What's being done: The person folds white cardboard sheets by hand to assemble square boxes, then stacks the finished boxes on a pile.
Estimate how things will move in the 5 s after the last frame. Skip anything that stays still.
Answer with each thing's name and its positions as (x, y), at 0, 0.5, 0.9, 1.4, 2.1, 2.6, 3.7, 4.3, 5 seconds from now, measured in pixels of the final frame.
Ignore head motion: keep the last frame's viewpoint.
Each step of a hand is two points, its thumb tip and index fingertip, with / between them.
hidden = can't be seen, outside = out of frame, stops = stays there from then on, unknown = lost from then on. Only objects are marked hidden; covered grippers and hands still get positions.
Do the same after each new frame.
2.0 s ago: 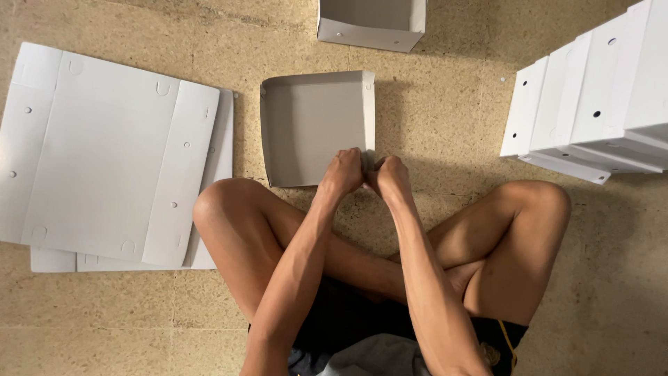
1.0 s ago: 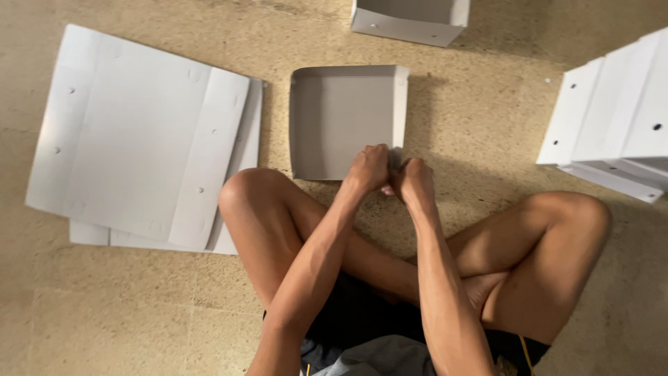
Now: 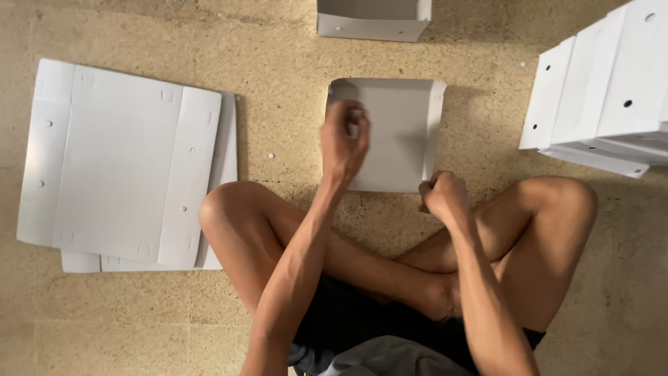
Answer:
shallow white cardboard box lid: (383, 136) (383, 131) (382, 131) (382, 134) (379, 158) (377, 164) (371, 167) (363, 169) (373, 161)
left hand: (362, 116)/(363, 105) (338, 111)/(332, 64) (343, 109)/(335, 66) (351, 111)/(337, 66) (416, 114)/(424, 108) (416, 111)/(412, 110) (406, 116)/(405, 112) (399, 123)/(407, 115) (318, 133)/(330, 110)
right hand: (424, 186)/(423, 197) (421, 113)/(447, 82) (417, 113)/(450, 82) (415, 121)/(442, 89) (426, 123)/(427, 116) (419, 111)/(414, 115) (413, 124)/(408, 118) (406, 121)/(403, 117) (414, 113)/(414, 100)

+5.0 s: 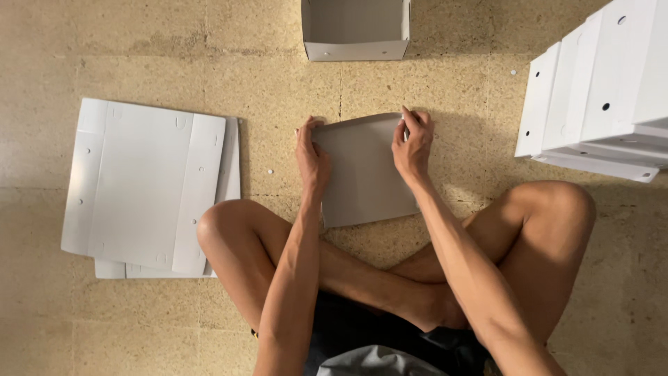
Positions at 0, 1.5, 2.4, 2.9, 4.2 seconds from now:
shallow white cardboard box lid: (364, 170) (364, 174) (368, 173) (369, 170) (380, 143)
left hand: (313, 147)/(322, 125) (310, 181)/(281, 166) (365, 226)/(336, 174) (362, 224)/(335, 171) (322, 166)/(318, 149)
right hand: (402, 123)/(400, 111) (417, 150)/(430, 126) (385, 223)/(409, 167) (386, 214)/(411, 166) (430, 172)/(431, 152)

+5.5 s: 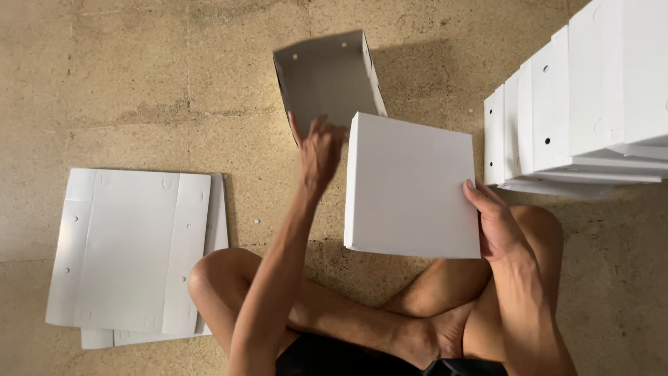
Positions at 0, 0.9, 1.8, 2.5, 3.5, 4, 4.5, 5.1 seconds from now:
shallow white cardboard box lid: (412, 188) (355, 194) (366, 193) (365, 185) (367, 191) (363, 191) (363, 192) (418, 129)
left hand: (340, 136)/(346, 137) (317, 204)/(300, 197) (329, 200)/(312, 188) (324, 144)/(309, 133) (326, 134)/(323, 135) (324, 177)/(291, 167) (322, 191)/(314, 170) (375, 118)/(362, 105)
right hand: (457, 179)/(449, 166) (389, 179)/(401, 158) (408, 178)/(416, 162) (409, 134)/(410, 129) (400, 129)/(398, 143) (411, 168)/(424, 156) (403, 181)/(411, 174) (460, 125)/(473, 110)

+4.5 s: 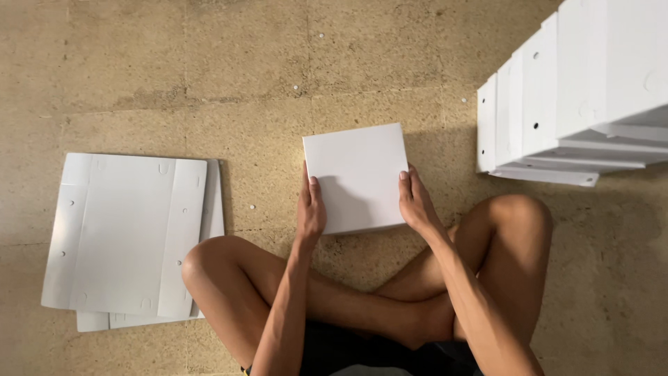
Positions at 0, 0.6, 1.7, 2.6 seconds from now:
shallow white cardboard box lid: (357, 178) (412, 118) (446, 106) (446, 106)
tall stack of white boxes: (577, 99) (577, 99) (650, 52) (627, 40)
left hand: (317, 175)/(309, 156) (369, 107)/(357, 95) (634, 114)/(623, 11) (444, 98)/(416, 47)
right hand: (396, 167)/(404, 162) (452, 113)/(465, 99) (634, 133)/(592, 134) (559, 130)/(583, 147)

